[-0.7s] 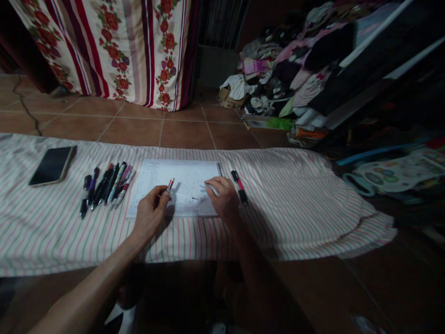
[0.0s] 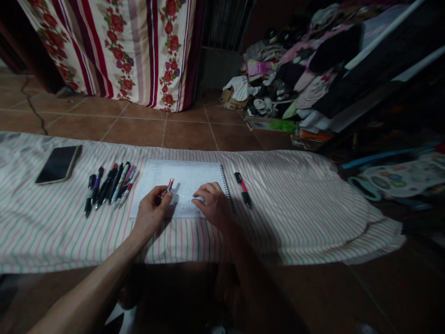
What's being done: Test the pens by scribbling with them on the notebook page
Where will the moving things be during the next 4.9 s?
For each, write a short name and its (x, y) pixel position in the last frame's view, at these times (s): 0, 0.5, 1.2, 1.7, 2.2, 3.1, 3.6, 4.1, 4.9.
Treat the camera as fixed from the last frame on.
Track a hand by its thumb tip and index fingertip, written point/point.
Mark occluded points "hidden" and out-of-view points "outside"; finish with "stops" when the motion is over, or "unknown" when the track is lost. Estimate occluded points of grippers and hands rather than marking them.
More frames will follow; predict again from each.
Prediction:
red and blue pen barrel: (168, 189) (168, 191) (169, 191) (167, 190) (165, 191) (165, 196) (183, 204) (201, 212) (201, 214)
thin white ink refill: (200, 199) (199, 198) (191, 194) (191, 192) (197, 197) (228, 175) (245, 194) (236, 205) (234, 206)
right hand: (192, 199)/(193, 199) (194, 199)/(195, 200) (200, 194)/(199, 196) (205, 193)/(204, 192) (202, 199)/(195, 195) (218, 189)/(215, 186) (231, 202)/(231, 206) (224, 209)/(222, 209) (224, 210)/(221, 211)

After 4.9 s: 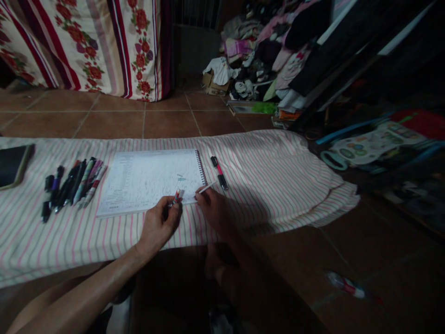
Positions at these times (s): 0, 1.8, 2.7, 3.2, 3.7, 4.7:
red and blue pen barrel: (175, 200) (175, 200) (162, 195) (154, 193) (165, 201) (169, 202)
thin white ink refill: (206, 188) (213, 184) (206, 175) (202, 167) (197, 175) (190, 181)
right hand: (198, 194)/(196, 195) (204, 189)/(202, 189) (201, 174)/(205, 163) (202, 168)/(200, 165) (204, 165)/(199, 166) (198, 171)/(190, 176)

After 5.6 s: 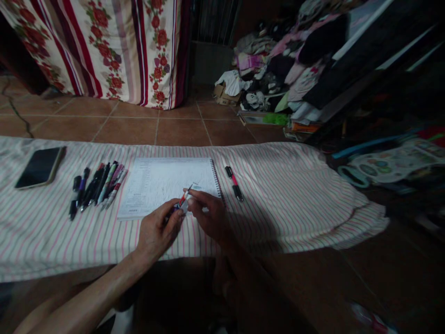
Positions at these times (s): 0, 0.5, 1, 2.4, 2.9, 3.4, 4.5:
red and blue pen barrel: (179, 204) (173, 202) (171, 201) (170, 202) (173, 204) hidden hidden
thin white ink refill: (186, 193) (179, 188) (175, 187) (177, 188) (179, 189) hidden hidden
left hand: (180, 211)/(182, 202) (176, 207)/(175, 201) (175, 206)/(173, 203) (172, 207)/(173, 206) (176, 209)/(176, 206) unknown
right hand: (190, 200)/(183, 193) (213, 182)/(211, 178) (202, 184)/(197, 182) (197, 185)/(196, 178) (197, 191)/(191, 182) (196, 189)/(193, 184) (197, 183)/(196, 180)

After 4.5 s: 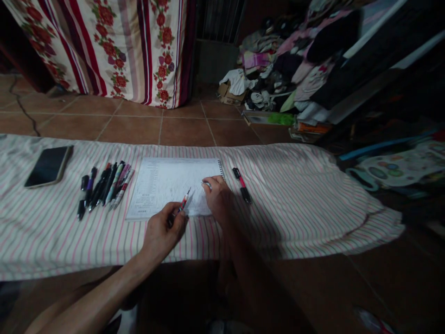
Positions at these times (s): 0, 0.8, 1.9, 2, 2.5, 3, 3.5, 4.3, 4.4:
small pen spring: (204, 183) (216, 176) (217, 180) (214, 181) (203, 191) (201, 192) (199, 192) (196, 195) (195, 195)
right hand: (204, 184)/(203, 182) (218, 179)/(215, 178) (219, 180)/(215, 178) (218, 182)/(213, 179) (208, 187)/(203, 184) (205, 189)/(200, 185) (203, 191)/(198, 187) (199, 195)/(193, 192) (198, 196)/(192, 192)

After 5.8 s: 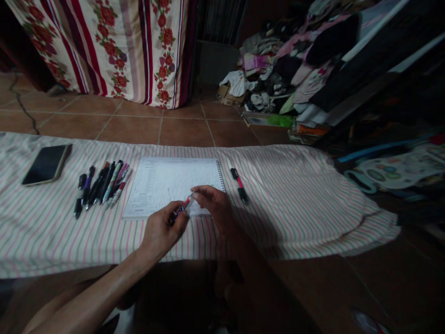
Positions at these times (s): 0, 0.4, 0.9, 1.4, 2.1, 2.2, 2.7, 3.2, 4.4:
red and blue pen barrel: (182, 208) (182, 207) (180, 206) (183, 206) (179, 215) (178, 219) hidden hidden hidden
thin white ink refill: hidden hidden (190, 191) (192, 193) (189, 199) (190, 202) outside hidden hidden
silver pen tip cone: (210, 186) (210, 186) (210, 186) (211, 187) (217, 194) (223, 199) hidden hidden hidden
left hand: (185, 212)/(186, 208) (185, 211)/(186, 207) (183, 210)/(184, 206) (186, 212)/(186, 207) (182, 219)/(183, 213) (181, 229)/(183, 219) unknown
right hand: (194, 195)/(191, 192) (195, 195)/(191, 189) (216, 184)/(213, 178) (214, 188)/(209, 183) (217, 190)/(219, 186) (222, 196)/(224, 193) unknown

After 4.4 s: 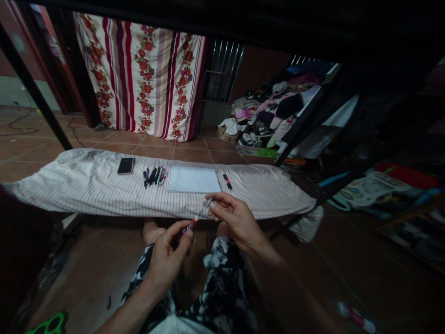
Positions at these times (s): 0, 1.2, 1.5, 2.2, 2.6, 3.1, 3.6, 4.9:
red and blue pen barrel: (189, 227) (190, 228) (190, 227) (187, 227) (186, 226) (187, 228) (188, 235) (187, 236)
silver pen tip cone: (207, 203) (204, 207) (202, 210) (197, 212) (196, 214) (196, 220) (197, 229) (197, 229)
left hand: (193, 231)/(194, 225) (195, 230)/(197, 226) (193, 230)/(196, 225) (188, 229)/(193, 222) (185, 230)/(190, 222) (186, 234)/(191, 225) (186, 243)/(193, 232) (187, 242)/(192, 235)
right hand: (207, 204)/(206, 199) (204, 209)/(203, 203) (203, 212)/(201, 205) (198, 214)/(197, 208) (196, 216)/(195, 210) (196, 218)/(197, 218) (194, 221)/(206, 234) (199, 222)/(201, 227)

